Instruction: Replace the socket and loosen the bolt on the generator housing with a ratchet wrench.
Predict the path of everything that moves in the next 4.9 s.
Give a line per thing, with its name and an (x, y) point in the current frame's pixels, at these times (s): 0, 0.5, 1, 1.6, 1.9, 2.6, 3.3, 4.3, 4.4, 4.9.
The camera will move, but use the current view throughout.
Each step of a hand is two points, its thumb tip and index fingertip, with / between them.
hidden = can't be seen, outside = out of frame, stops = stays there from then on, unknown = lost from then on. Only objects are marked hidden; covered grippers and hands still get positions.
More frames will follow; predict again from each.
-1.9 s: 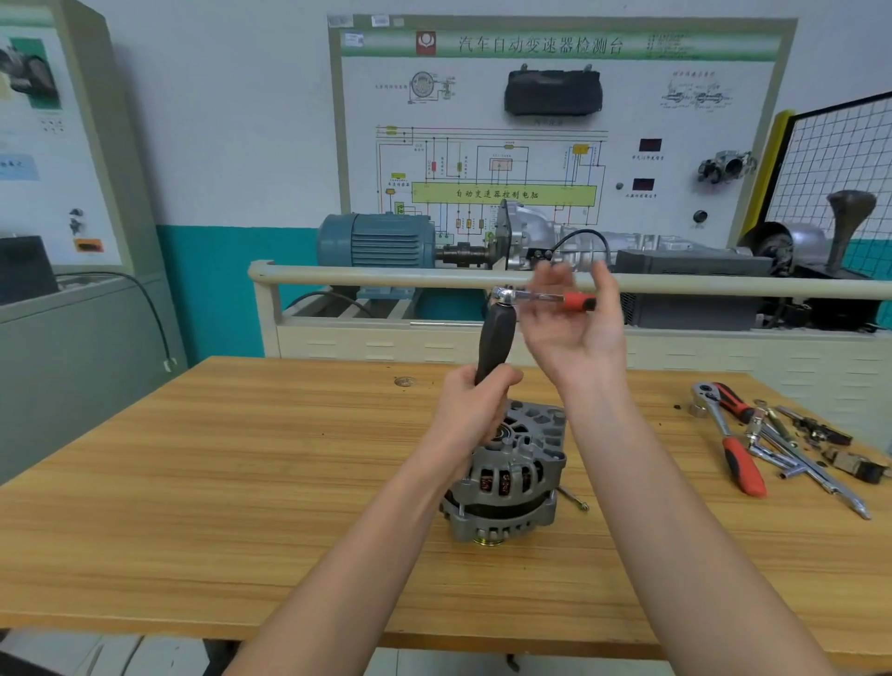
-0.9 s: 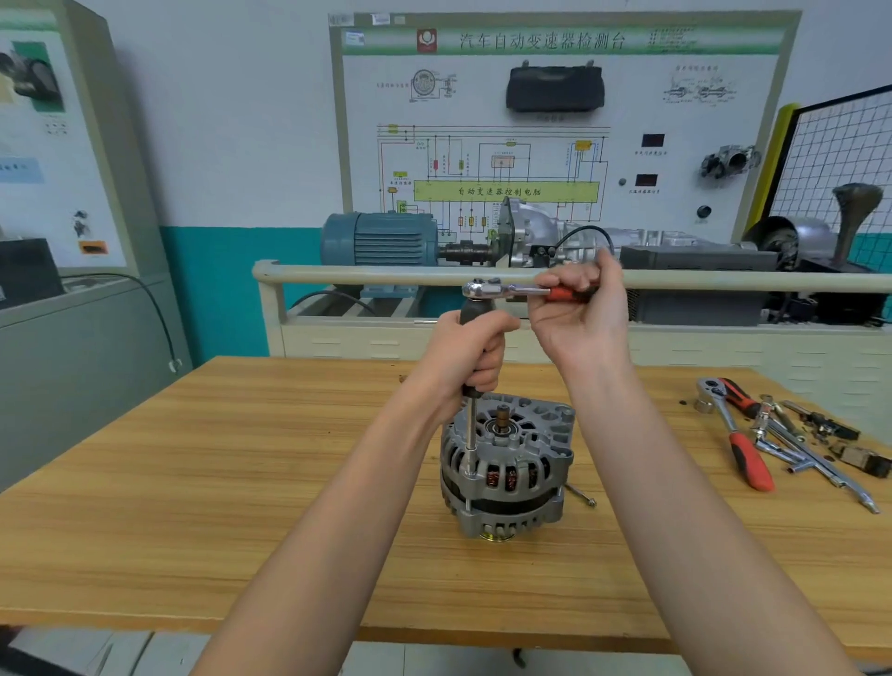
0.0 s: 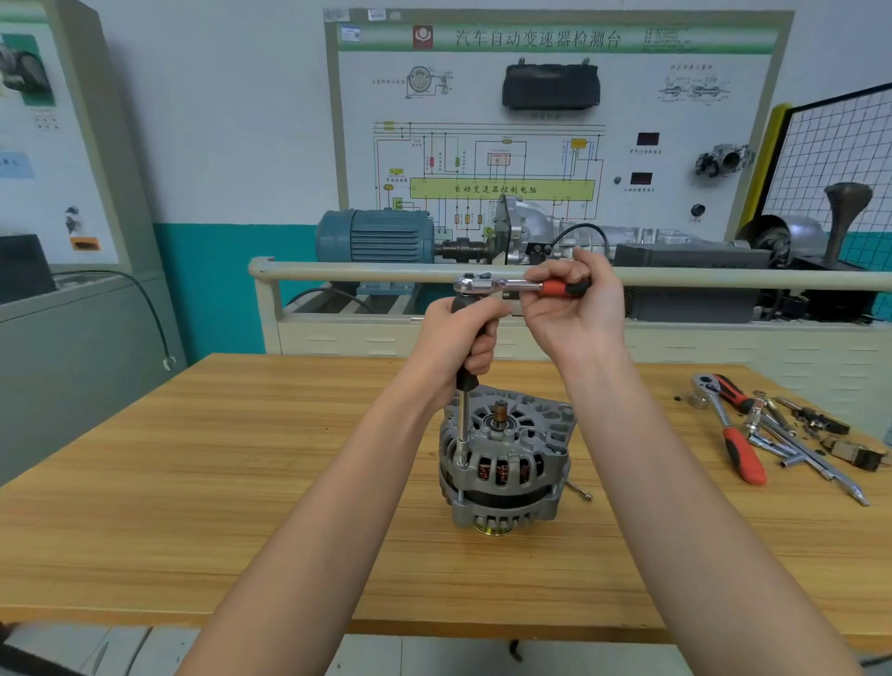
red-handled ratchet wrench: (532, 286) (508, 301) (533, 289) (530, 291) (535, 288) (542, 292) (525, 305) (543, 293) (543, 286) (544, 310)
left hand: (508, 309)/(489, 331) (483, 311)/(471, 321) (506, 326)/(480, 342) (494, 320)/(465, 329) (516, 328)/(487, 346) (505, 327)/(483, 340) (502, 316)/(483, 325) (511, 328)/(483, 334) (516, 326)/(490, 340) (509, 327)/(495, 334)
right hand: (566, 246)/(582, 271) (522, 258)/(517, 315) (568, 249)/(584, 278) (563, 243)/(569, 290) (560, 256)/(576, 275) (579, 240)/(594, 284) (544, 260)/(537, 310) (579, 239)/(582, 295) (582, 238)/(599, 273) (580, 263)/(579, 307)

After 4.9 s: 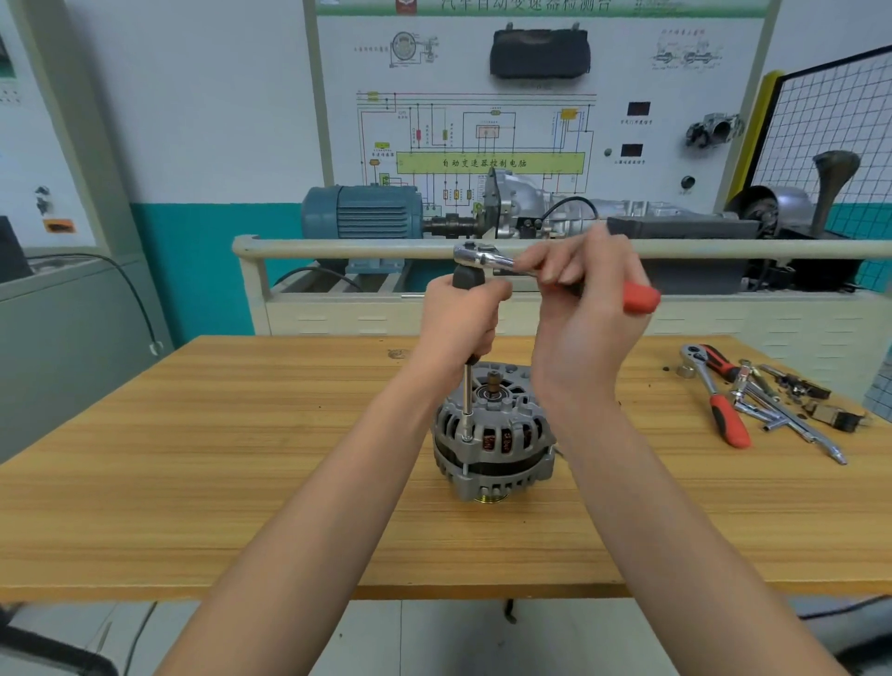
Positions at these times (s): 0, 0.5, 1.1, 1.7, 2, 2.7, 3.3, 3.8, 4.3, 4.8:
red-handled ratchet wrench: (535, 273) (526, 250) (517, 272) (520, 257) (508, 266) (518, 245) (530, 253) stops
left hand: (500, 296)/(487, 303) (514, 298)/(489, 315) (493, 288)/(476, 303) (486, 288)/(459, 293) (490, 284)/(466, 293) (513, 304)/(482, 313) (501, 298)/(478, 292) stops
right hand: (571, 224)/(570, 268) (554, 212)/(575, 232) (534, 225)/(533, 279) (559, 200)/(571, 249) (524, 206)/(527, 253) (550, 188)/(576, 223) (577, 207)/(596, 241) (559, 196)/(568, 255) (570, 209)/(589, 246) (546, 200)/(555, 257)

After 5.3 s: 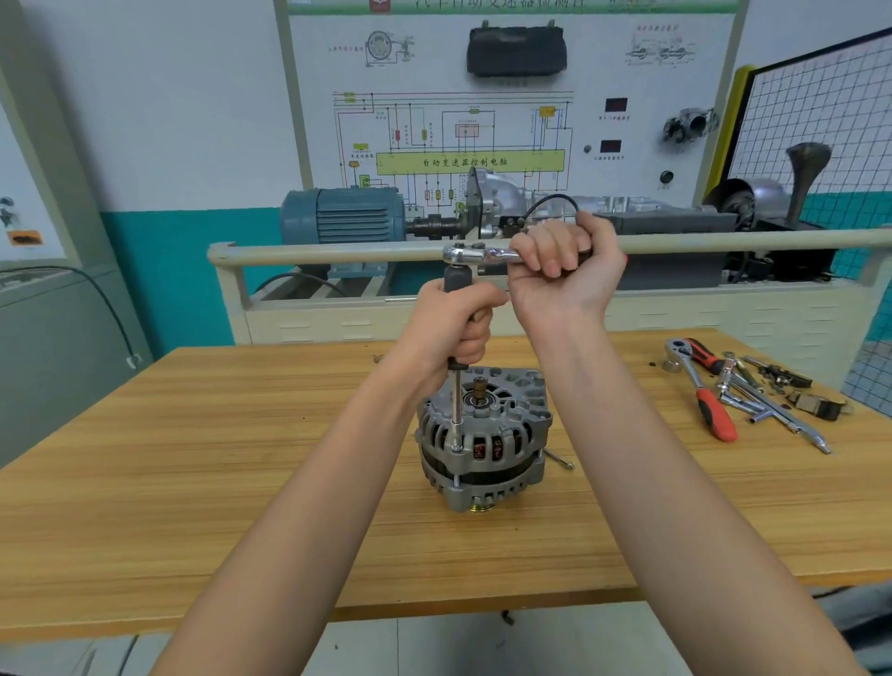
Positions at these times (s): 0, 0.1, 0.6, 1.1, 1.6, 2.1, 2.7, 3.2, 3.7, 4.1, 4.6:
red-handled ratchet wrench: (520, 255) (521, 260) (512, 255) (520, 265) (512, 252) (520, 273) (524, 258) (515, 257) (523, 267) (503, 255) (504, 265)
left hand: (499, 302)/(467, 314) (487, 299)/(461, 304) (498, 305)/(472, 318) (479, 300)/(459, 308) (510, 302)/(477, 319) (495, 285)/(469, 303) (494, 300)/(462, 312) (497, 304)/(471, 317) (484, 298)/(456, 304) (492, 292)/(465, 316) (476, 286)/(448, 298)
right hand: (563, 210)/(585, 252) (564, 207)/(579, 257) (551, 208)/(581, 247) (557, 207)/(566, 265) (549, 207)/(576, 240) (529, 226)/(536, 265) (568, 209)/(586, 254) (564, 202)/(592, 251) (556, 213)/(566, 268) (548, 201)/(579, 246) (523, 213)/(532, 258)

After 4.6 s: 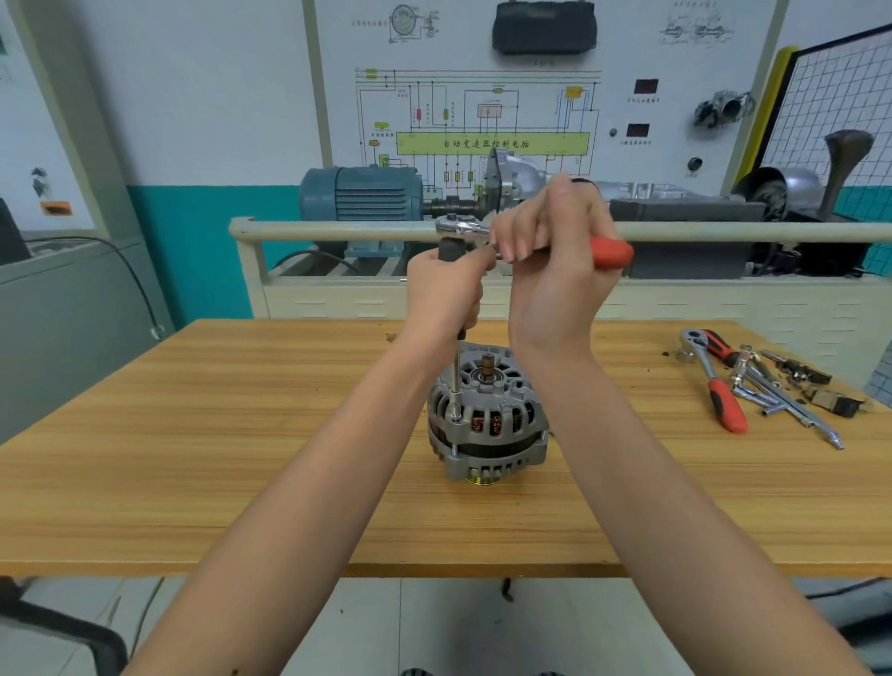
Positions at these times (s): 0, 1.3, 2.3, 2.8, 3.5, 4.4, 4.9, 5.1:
red-handled ratchet wrench: (516, 237) (517, 230) (521, 228) (524, 243) (515, 250) (517, 245) (533, 237) (536, 238)
left hand: (489, 262)/(461, 272) (514, 272)/(480, 294) (504, 276)/(468, 291) (495, 275)/(470, 278) (502, 257)/(490, 276) (490, 267)/(472, 275) (523, 283)/(483, 300) (503, 272)/(475, 286)
right hand: (537, 185)/(543, 230) (570, 179)/(595, 223) (570, 183)/(592, 224) (544, 187)/(548, 247) (514, 207)/(509, 259) (513, 201)/(523, 237) (577, 194)/(601, 235) (583, 191)/(594, 242)

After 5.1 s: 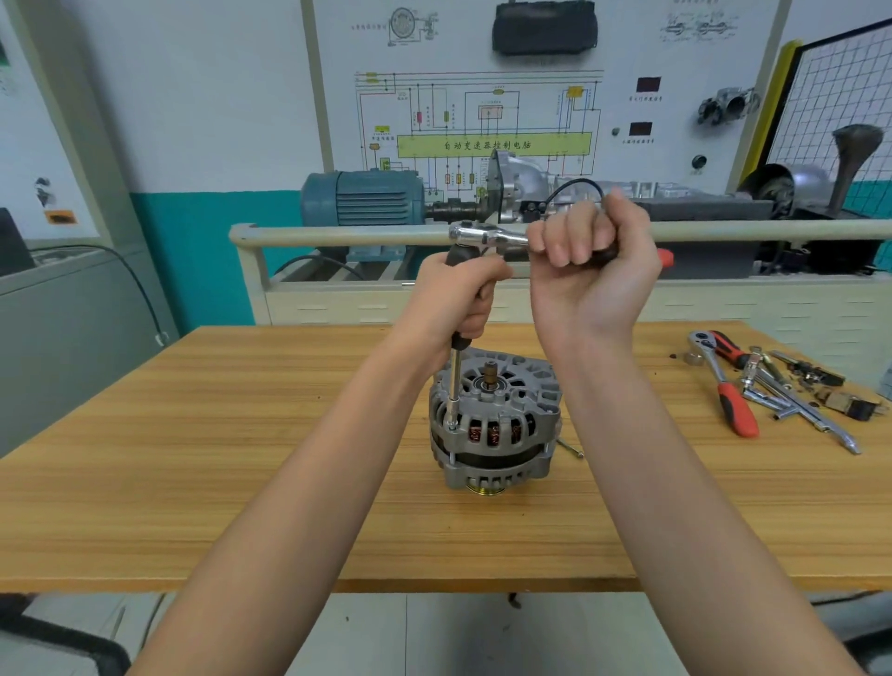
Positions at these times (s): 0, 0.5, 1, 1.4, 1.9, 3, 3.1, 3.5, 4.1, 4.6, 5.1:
red-handled ratchet wrench: (538, 244) (525, 231) (508, 243) (522, 232) (515, 251) (513, 236) (514, 231) (513, 236) (517, 231) (498, 245) (519, 239)
left hand: (504, 278)/(476, 294) (505, 272)/(473, 289) (485, 262)/(472, 276) (508, 277)/(482, 292) (505, 250)/(493, 273) (487, 279)/(458, 286) (491, 279)/(461, 292) (487, 273)/(457, 287) (504, 279)/(469, 295) (477, 270)/(454, 279) (491, 277)/(462, 298)
right hand: (586, 194)/(598, 248) (558, 169)/(578, 229) (505, 191)/(508, 235) (575, 174)/(607, 221) (522, 201)/(509, 245) (525, 181)/(538, 240) (553, 172)/(573, 227) (553, 182)/(564, 237) (571, 184)/(592, 231) (508, 190)/(518, 247) (572, 188)/(585, 242)

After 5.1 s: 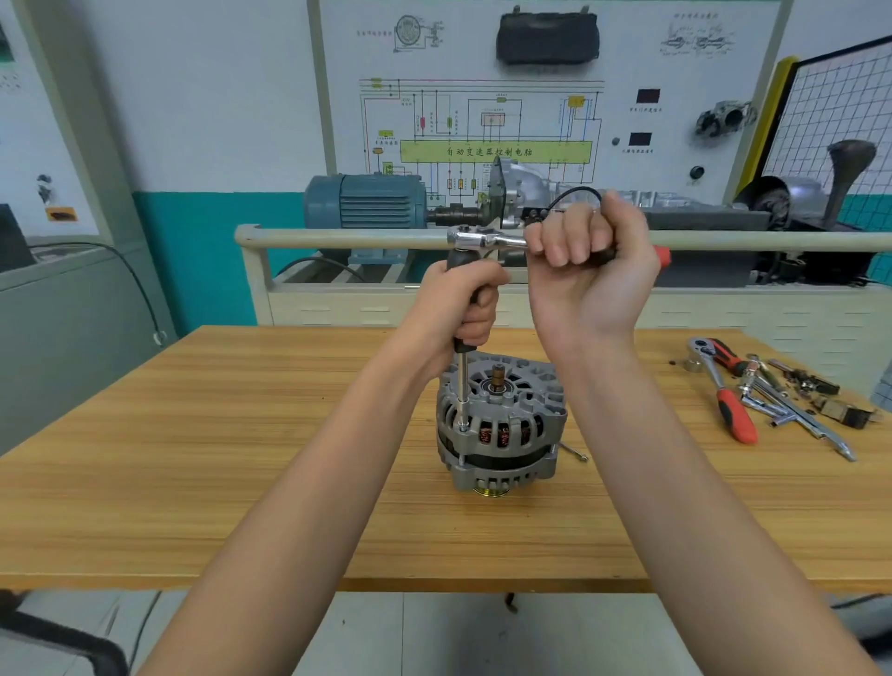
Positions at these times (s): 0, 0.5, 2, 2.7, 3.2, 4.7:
red-handled ratchet wrench: (535, 245) (538, 241) (519, 253) (530, 249) (529, 233) (537, 242)
right hand: (587, 197)/(600, 249) (585, 190)/(605, 242) (528, 205)/(539, 247) (554, 198)/(561, 242) (575, 185)/(604, 229) (554, 188)/(562, 247)

